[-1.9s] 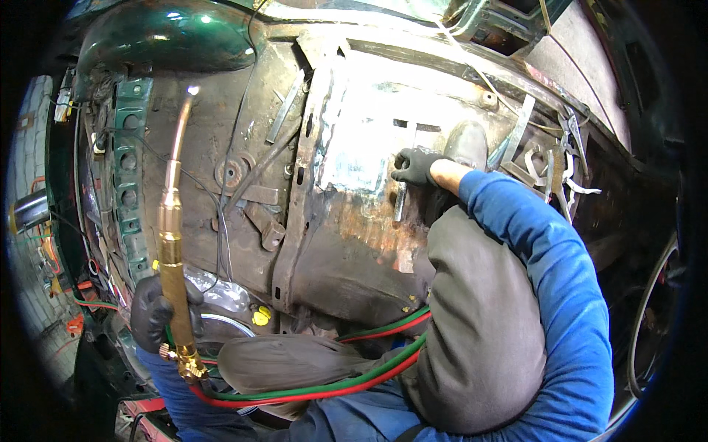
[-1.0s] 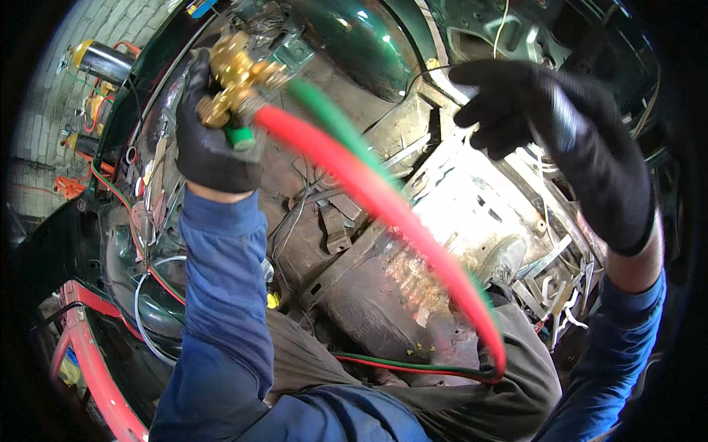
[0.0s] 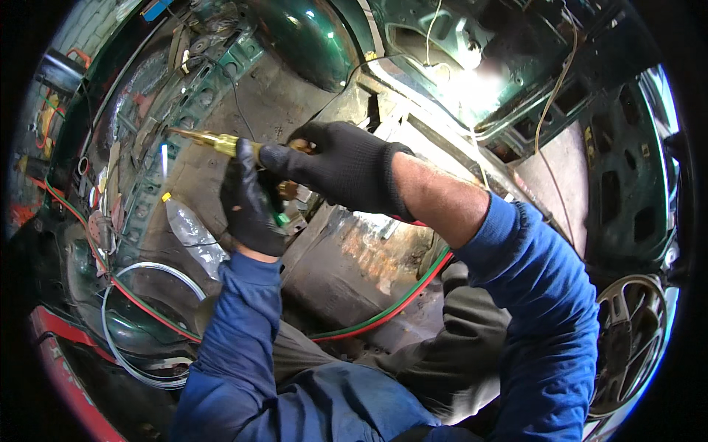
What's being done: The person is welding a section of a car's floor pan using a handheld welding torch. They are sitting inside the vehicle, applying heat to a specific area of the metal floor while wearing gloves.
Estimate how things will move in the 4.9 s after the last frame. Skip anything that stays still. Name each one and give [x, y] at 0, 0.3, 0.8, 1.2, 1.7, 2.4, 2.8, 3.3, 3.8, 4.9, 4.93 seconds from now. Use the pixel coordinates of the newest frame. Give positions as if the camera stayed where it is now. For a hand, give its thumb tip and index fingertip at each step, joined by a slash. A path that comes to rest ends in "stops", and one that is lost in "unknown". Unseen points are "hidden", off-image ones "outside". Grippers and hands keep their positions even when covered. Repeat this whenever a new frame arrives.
brass welding torch: [243, 149] [373, 156] [476, 172] [479, 171] [473, 178] [457, 179] [453, 179] [453, 182] [454, 182] [468, 172] [468, 172]
red and green twin gas hose: [404, 301] [409, 290] [413, 276] [379, 263] [392, 249] [425, 244] [424, 244] [424, 244] [426, 241] [448, 237] [448, 237]
green lighter: [279, 214] [357, 237] hidden hidden hidden hidden hidden hidden hidden hidden hidden
left hand: [239, 147]/[264, 148] [381, 181]/[384, 191] [383, 313]/[382, 296] [266, 304]/[270, 290] [373, 278]/[360, 262] [456, 183]/[447, 176] [455, 184]/[444, 173] [452, 186]/[442, 178] [456, 182]/[443, 168] [477, 177]/[472, 181] [477, 176]/[472, 181]
right hand: [265, 153]/[306, 164] [424, 173]/[419, 184] [513, 196]/[504, 204] [510, 193]/[501, 205] [499, 201]/[493, 219] [482, 194]/[477, 210] [477, 207]/[472, 195] [474, 211]/[471, 199] [479, 207]/[478, 198] [507, 212]/[502, 212] [507, 213]/[502, 212]

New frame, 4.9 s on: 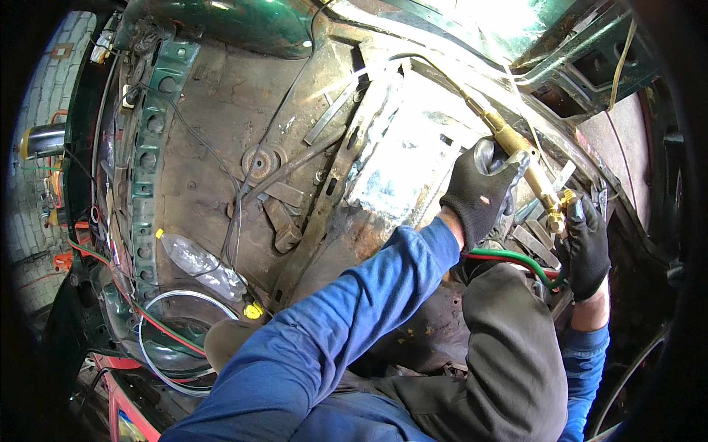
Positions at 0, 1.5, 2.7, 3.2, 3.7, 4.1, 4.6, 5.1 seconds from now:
brass welding torch: [511, 144] [508, 152] [489, 149] stops
red and green twin gas hose: [481, 254] [471, 252] [454, 248] stops
left hand: [526, 157]/[519, 162] [508, 159]/[480, 140] [489, 154]/[477, 136] stops
right hand: [572, 210]/[564, 205] [557, 187]/[545, 201] [531, 169]/[528, 188] [533, 167]/[530, 187] [533, 169]/[530, 185] [532, 167]/[532, 185] [532, 167]/[529, 185] [531, 169]/[526, 182]

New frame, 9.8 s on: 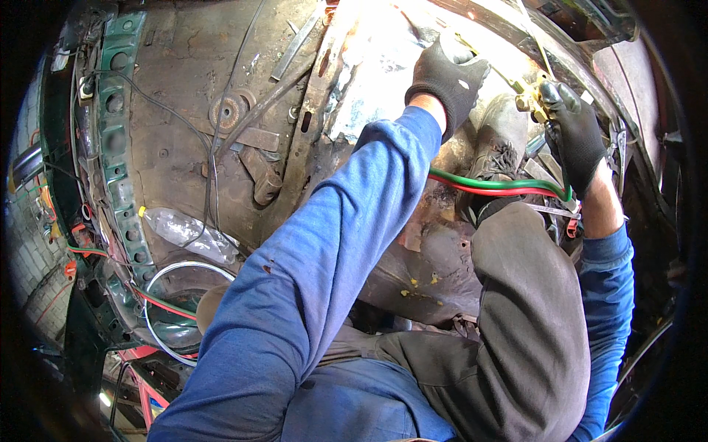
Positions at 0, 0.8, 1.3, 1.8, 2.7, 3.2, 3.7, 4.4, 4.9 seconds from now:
brass welding torch: [489, 64] [489, 64] [488, 64] [490, 64] [489, 68] [489, 65] [488, 64] [487, 63] [543, 63]
red and green twin gas hose: [451, 181] [451, 181] [449, 179] [450, 180] [447, 183] [447, 179] [446, 179] [444, 178] [468, 187]
left hand: [489, 61]/[474, 57] [489, 59]/[475, 60] [488, 65]/[474, 64] [492, 62]/[476, 55] [487, 68]/[473, 64] [487, 63]/[473, 61] [486, 63]/[472, 65] [482, 63]/[470, 69] [442, 172]/[432, 144]
right hand: [544, 87]/[539, 105] [544, 86]/[537, 103] [542, 85]/[535, 98] [542, 104]/[543, 98] [543, 98]/[539, 105] [542, 94]/[541, 105] [544, 88]/[536, 98] [541, 91]/[537, 97] [605, 135]/[586, 131]

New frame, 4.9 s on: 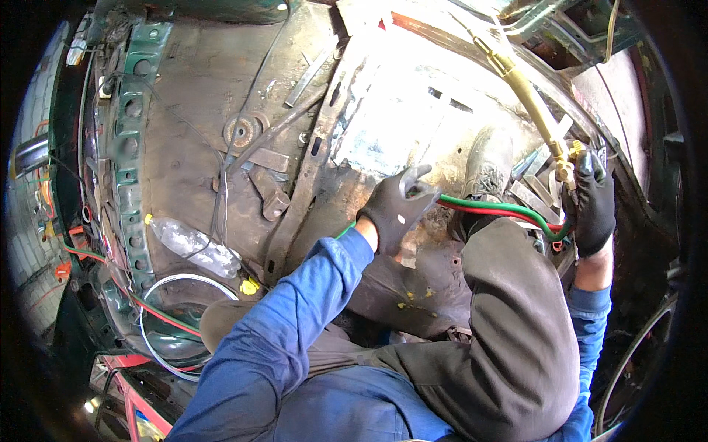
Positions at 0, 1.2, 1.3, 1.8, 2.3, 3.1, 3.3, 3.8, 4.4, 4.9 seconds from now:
brass welding torch: [524, 94] [186, 171] [168, 176] [134, 211] [134, 242] [149, 233] [147, 231] [165, 227] [167, 219] [167, 216]
red and green twin gas hose: [459, 206] [246, 249] [233, 261] [193, 300] [210, 201] [291, 151] [306, 149] [353, 143] [362, 138] [371, 135]
tapered metal strip: [311, 73] [311, 73] [311, 73] [311, 73] [334, 55] [267, 78] [291, 22] [427, 57] [442, 69] [445, 69]
green lighter: [346, 232] [209, 305] [204, 305] [182, 299] [164, 293] [186, 286] [186, 285] [203, 279] [207, 274] [208, 270]
left hand: [436, 192]/[427, 169] [162, 232]/[217, 173] [142, 224]/[199, 177] [102, 248]/[151, 224] [127, 253]/[168, 227] [143, 239]/[186, 218] [142, 238]/[181, 219] [154, 233]/[191, 214] [159, 227]/[196, 207] [159, 222]/[193, 202]
right hand: [579, 151]/[563, 150] [291, 186]/[339, 166] [244, 193]/[309, 174] [170, 229]/[211, 146] [310, 82]/[310, 74] [285, 66]/[265, 57] [308, 29]/[297, 16] [454, 69]/[454, 62] [458, 77]/[463, 72] [456, 74]/[461, 67]

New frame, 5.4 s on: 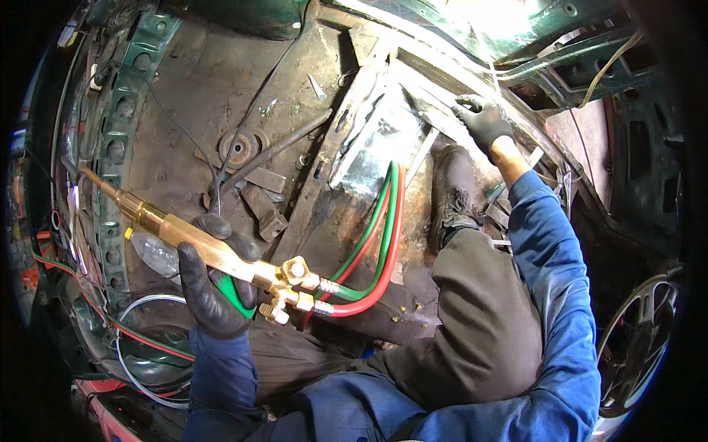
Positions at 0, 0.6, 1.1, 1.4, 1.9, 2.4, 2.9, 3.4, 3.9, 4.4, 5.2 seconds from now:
brass welding torch: [186, 236] [185, 235] [197, 234] [191, 239] [195, 237] [188, 238] [186, 244] [191, 248] [183, 275] [182, 320] [209, 290]
red and green twin gas hose: [395, 169] [391, 168] [401, 167] [396, 171] [404, 169] [403, 169] [401, 172] [407, 172] [403, 185] [404, 236] [396, 221]
tapered metal strip: [437, 101] [431, 105] [405, 97] [430, 97] [410, 121] [424, 127] [471, 135] [474, 146] stops
flat rectangular metal bar: [420, 157] [420, 157] [420, 157] [420, 157] [420, 157] [420, 157] [420, 157] [412, 174] [432, 137] [408, 176] [401, 170]
green lighter: [233, 296] [234, 296] [244, 295] [239, 298] [242, 296] [236, 296] [239, 302] [242, 305] [234, 327] [231, 367] [251, 338]
left hand: [178, 244]/[214, 223] [179, 246]/[218, 228] [186, 242]/[224, 223] [183, 247]/[222, 227] [182, 243]/[212, 219] [183, 253]/[201, 226] [180, 258]/[213, 232] [184, 263]/[215, 239] [179, 297]/[185, 244] [179, 337]/[214, 305] [202, 311]/[233, 288]
right hand: [451, 108]/[454, 102] [446, 112]/[449, 106] [420, 104]/[425, 99] [448, 110]/[454, 102] [426, 130]/[430, 123] [438, 139]/[445, 133] [480, 149]/[487, 140] [406, 154]/[419, 152] [424, 145]/[431, 152] [405, 136]/[402, 133] [396, 143]/[396, 141]

